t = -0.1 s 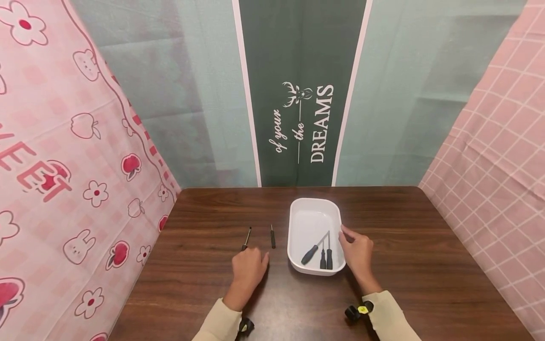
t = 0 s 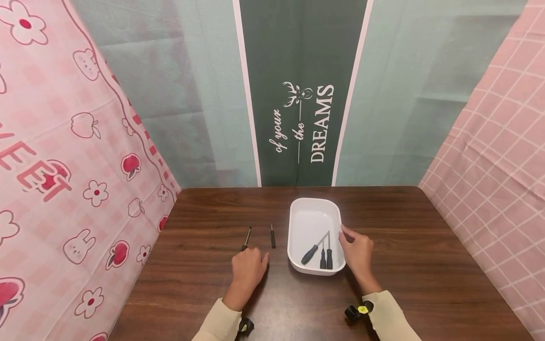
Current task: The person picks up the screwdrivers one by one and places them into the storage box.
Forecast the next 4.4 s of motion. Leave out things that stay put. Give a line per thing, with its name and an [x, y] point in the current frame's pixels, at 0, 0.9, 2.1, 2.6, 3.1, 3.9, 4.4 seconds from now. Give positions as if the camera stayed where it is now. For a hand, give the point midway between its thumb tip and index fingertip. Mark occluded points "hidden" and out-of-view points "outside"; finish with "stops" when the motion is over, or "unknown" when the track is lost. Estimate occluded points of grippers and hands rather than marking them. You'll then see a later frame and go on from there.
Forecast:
left hand: [266, 264] [267, 265] [264, 266] [262, 267] [262, 263] [267, 253] [275, 248]

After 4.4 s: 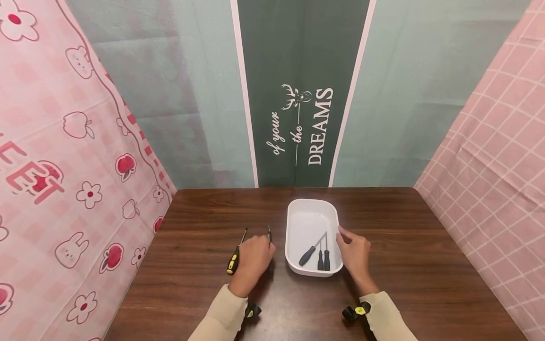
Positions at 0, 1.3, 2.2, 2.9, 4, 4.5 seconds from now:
left hand: [273, 251] [285, 242] [290, 243] [293, 241] [301, 239] [304, 239]

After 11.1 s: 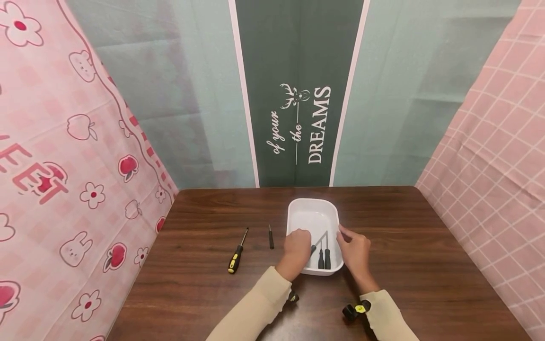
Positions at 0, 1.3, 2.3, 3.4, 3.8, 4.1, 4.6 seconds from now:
left hand: [310, 245] [312, 247] [321, 249] [322, 248] [320, 245] stops

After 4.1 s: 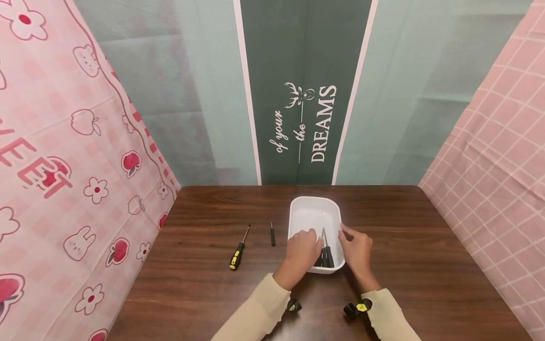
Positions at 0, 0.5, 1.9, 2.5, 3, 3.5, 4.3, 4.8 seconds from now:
left hand: [323, 243] [319, 243] [287, 231] [274, 227] [261, 230] [250, 238] [247, 238] [244, 240]

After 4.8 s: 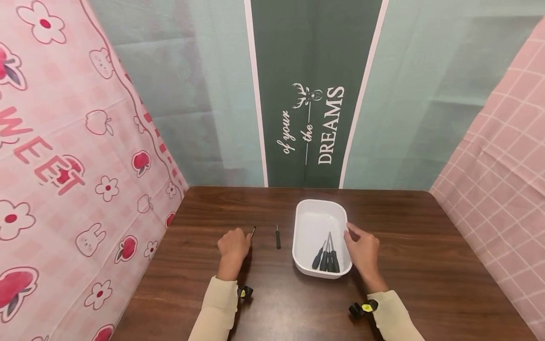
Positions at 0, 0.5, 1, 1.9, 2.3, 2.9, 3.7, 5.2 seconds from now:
yellow and black screwdriver: [252, 235] [252, 235] [252, 235] [247, 248] [247, 248] [247, 247] [247, 246] [258, 235]
left hand: [249, 241] [247, 245] [248, 250] [245, 253] [246, 255] [248, 257] [248, 253] [260, 243]

